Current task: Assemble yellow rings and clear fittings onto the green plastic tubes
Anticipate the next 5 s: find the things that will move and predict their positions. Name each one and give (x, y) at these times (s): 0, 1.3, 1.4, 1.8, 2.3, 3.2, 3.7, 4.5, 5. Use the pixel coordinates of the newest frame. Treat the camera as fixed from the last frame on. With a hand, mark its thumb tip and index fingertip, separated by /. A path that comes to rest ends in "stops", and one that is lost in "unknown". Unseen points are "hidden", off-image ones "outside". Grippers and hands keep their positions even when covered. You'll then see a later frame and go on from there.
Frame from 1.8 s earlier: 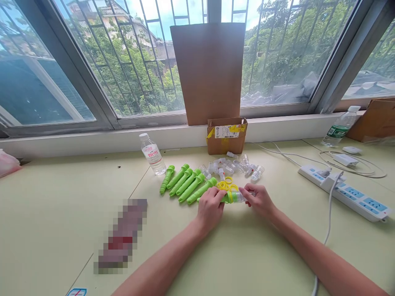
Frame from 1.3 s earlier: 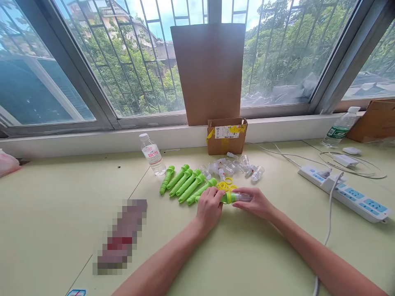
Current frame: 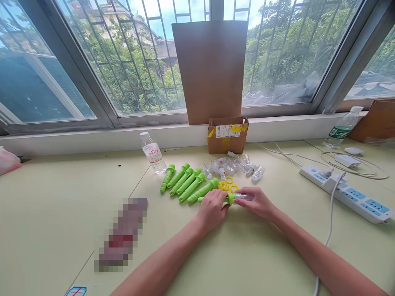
left hand: (229, 204)/(228, 199) (225, 203)/(227, 196) (224, 203)/(227, 197) (224, 203)/(227, 196) (225, 203)/(230, 195) (224, 202)/(229, 194) (227, 203)/(231, 194) (222, 206)/(220, 204) (227, 208)/(221, 207)
right hand: (236, 201)/(233, 197) (239, 194)/(240, 192) (239, 192)/(239, 193) (236, 204)/(235, 196) (236, 199)/(237, 201) (235, 197)/(235, 193) (237, 193)/(236, 197) (232, 203)/(228, 197) (233, 205)/(230, 198)

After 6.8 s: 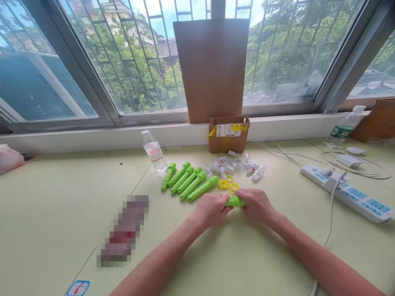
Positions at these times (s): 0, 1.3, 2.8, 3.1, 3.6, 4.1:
green plastic tube with yellow ring: (228, 202) (228, 203) (230, 205) (225, 207) (229, 210) (229, 205)
left hand: (231, 208)/(225, 207) (232, 208)/(225, 208) (232, 208)/(226, 209) (233, 217)/(227, 218) (229, 221)/(232, 217) (220, 209)/(224, 204)
right hand: (243, 202)/(239, 203) (248, 193)/(243, 197) (250, 198)/(242, 198) (239, 192)/(236, 195) (239, 193)/(238, 196) (249, 200)/(241, 201)

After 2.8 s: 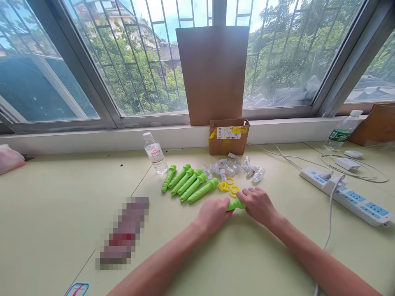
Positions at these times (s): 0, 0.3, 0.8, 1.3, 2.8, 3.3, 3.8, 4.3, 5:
green plastic tube with yellow ring: (230, 206) (225, 209) (229, 211) (230, 206) (233, 217) (231, 213) (230, 210) (215, 191) (162, 176)
clear plastic fitting: hidden hidden hidden hidden hidden hidden hidden (234, 183) (169, 161)
left hand: (232, 210)/(226, 211) (233, 219)/(227, 219) (229, 223)/(232, 219) (220, 210)/(224, 206) (241, 233)/(234, 234) (227, 222)/(227, 225) (224, 216)/(223, 216) (210, 193)/(211, 189) (166, 174)/(158, 170)
right hand: (250, 200)/(243, 200) (239, 194)/(236, 196) (240, 195)/(238, 198) (249, 202)/(242, 203) (238, 197)/(237, 200) (239, 196)/(240, 201) (242, 195)/(241, 201) (241, 194)/(234, 186) (245, 189)/(238, 181)

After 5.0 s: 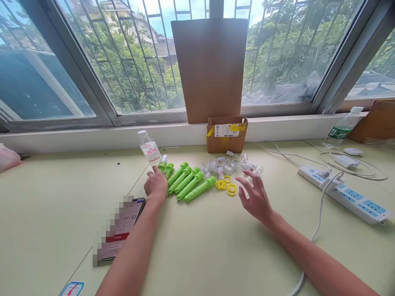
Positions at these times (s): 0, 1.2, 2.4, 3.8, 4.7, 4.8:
green plastic tube with yellow ring: (157, 175) (166, 180) stops
clear plastic fitting: (164, 160) (176, 164) stops
green plastic tube: (167, 174) (172, 176) (216, 191) (219, 196) stops
left hand: (163, 173)/(155, 168) (176, 175)/(169, 178) (215, 197)/(218, 190) (218, 200)/(220, 195) stops
right hand: (242, 188)/(236, 180) (235, 195)/(232, 195) (240, 191)/(232, 186) (239, 186)/(237, 185) (237, 189)/(234, 185) (237, 190)/(234, 185)

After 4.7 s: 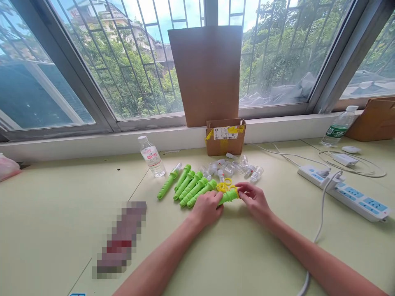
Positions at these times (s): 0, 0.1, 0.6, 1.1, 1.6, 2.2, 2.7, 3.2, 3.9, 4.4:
right hand: (238, 191)/(235, 187) (238, 192)/(235, 187) (238, 192)/(235, 184) (237, 193)/(234, 184) (233, 198)/(232, 190) (235, 194)/(237, 193) (240, 191)/(236, 192) (238, 193)/(235, 191) stops

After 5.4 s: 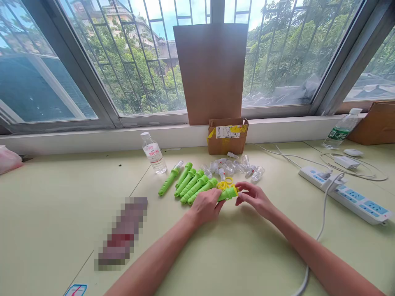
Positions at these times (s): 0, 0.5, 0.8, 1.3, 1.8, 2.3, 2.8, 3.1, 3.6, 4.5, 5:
right hand: (240, 193)/(234, 188) (239, 194)/(235, 189) (238, 195)/(235, 188) (238, 196)/(235, 188) (237, 196)/(235, 189) (237, 196)/(235, 190) (234, 200)/(231, 191) (235, 201)/(231, 191) (235, 203)/(230, 192) (234, 202)/(233, 193) (235, 199)/(237, 195)

